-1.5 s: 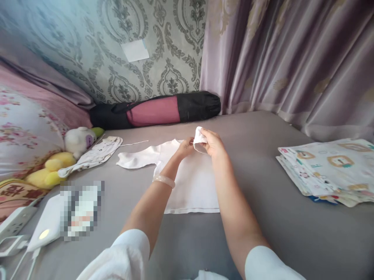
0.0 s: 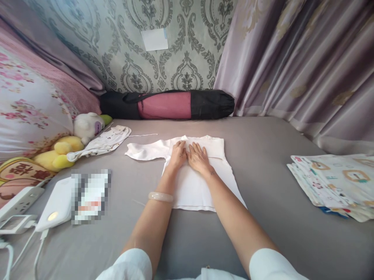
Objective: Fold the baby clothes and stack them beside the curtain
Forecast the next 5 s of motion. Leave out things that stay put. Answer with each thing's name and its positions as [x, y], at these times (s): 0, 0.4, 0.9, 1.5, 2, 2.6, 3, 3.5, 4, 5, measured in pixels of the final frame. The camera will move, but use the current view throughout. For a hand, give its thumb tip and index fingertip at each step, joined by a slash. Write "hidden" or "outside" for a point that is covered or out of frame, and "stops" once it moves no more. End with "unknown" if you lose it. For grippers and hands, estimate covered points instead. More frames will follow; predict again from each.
left hand: [183, 150]/[187, 142] [184, 151]/[186, 142] [185, 149]/[184, 142] [191, 152]/[186, 145] [188, 151]/[181, 145] [154, 142]/[151, 141] [138, 148]/[128, 150] [137, 147]/[131, 150] [134, 139]/[132, 136] [170, 125]/[172, 120]
right hand: [188, 152]/[189, 145] [198, 149]/[204, 143] [211, 147]/[219, 141] [203, 144]/[208, 137] [211, 144]/[218, 139] [185, 145]/[191, 139] [182, 145]/[186, 137] [178, 144]/[183, 138] [168, 148]/[171, 141] [202, 137]/[192, 137]

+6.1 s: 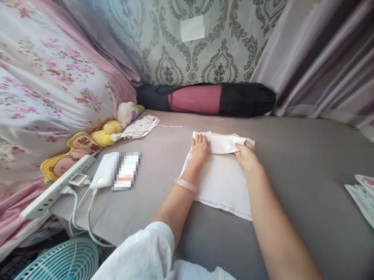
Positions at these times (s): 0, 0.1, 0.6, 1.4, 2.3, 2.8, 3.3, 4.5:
left hand: [209, 142]/[206, 137] [209, 142]/[205, 137] [217, 144]/[216, 138] [214, 141]/[203, 135] [214, 141]/[210, 134] [211, 147]/[207, 138] [199, 146]/[193, 140] [190, 153]/[189, 152]
right hand: [233, 145]/[235, 135] [235, 145]/[237, 135] [227, 147]/[224, 138] [229, 147]/[236, 142] [235, 143]/[240, 138] [233, 150]/[235, 142] [251, 152]/[252, 148] [252, 165]/[255, 163]

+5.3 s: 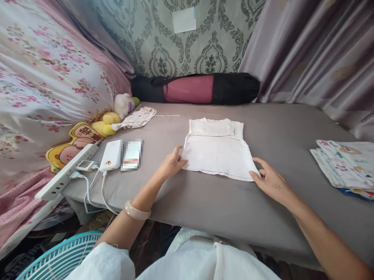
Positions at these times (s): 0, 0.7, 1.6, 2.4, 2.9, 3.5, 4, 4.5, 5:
white long-sleeved baby shirt: [217, 149] [219, 158] [221, 140] [218, 136] stops
left hand: [186, 160]/[184, 148] [186, 169]/[184, 171] [190, 125]/[194, 126] [199, 123]/[194, 122] [212, 132]/[212, 124] [216, 134]/[214, 129] [209, 132]/[202, 127] [203, 131]/[196, 126] [198, 129]/[192, 124]
right hand: [250, 171]/[250, 161] [265, 185]/[259, 185] [249, 139]/[249, 132] [234, 133]/[239, 125] [224, 134]/[224, 127] [218, 136]/[217, 129] [223, 136]/[226, 129] [230, 134]/[235, 129] [236, 133]/[243, 129]

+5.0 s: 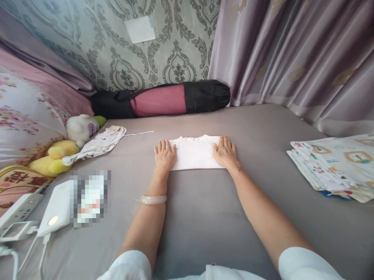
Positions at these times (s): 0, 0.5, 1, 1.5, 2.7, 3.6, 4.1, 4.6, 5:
left hand: [174, 146]/[168, 141] [180, 145]/[174, 138] [186, 146]/[182, 140] [147, 139]/[156, 139] [135, 147]/[140, 144] [147, 137]/[154, 138] [177, 146]/[176, 140] [185, 149]/[185, 145] [186, 149]/[185, 145]
right hand: [215, 144]/[221, 137] [208, 143]/[212, 135] [203, 146]/[206, 138] [186, 148]/[190, 140] [162, 153]/[166, 143] [167, 146]/[169, 139] [179, 146]/[180, 139] [192, 149]/[194, 140] [198, 147]/[200, 139]

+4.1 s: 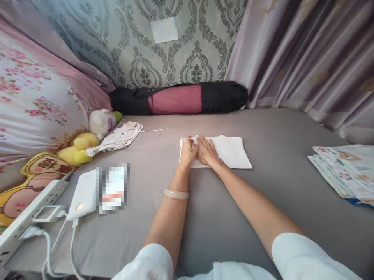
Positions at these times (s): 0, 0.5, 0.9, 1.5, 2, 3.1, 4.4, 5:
white long-sleeved baby shirt: [214, 152] [214, 152] [214, 152] [214, 152] [214, 153] [218, 131] [218, 159] [217, 157]
left hand: [195, 145]/[194, 138] [203, 148]/[202, 144] [203, 148]/[202, 144] [199, 144]/[197, 146] [190, 143]/[190, 140] [186, 121]/[189, 119] [187, 171]/[191, 170] [213, 152]/[209, 144]
right hand: [197, 145]/[197, 138] [210, 148]/[211, 140] [216, 147]/[217, 139] [230, 144]/[230, 141] [233, 142]/[231, 139] [249, 122]/[244, 120] [255, 173]/[242, 169] [216, 153]/[213, 144]

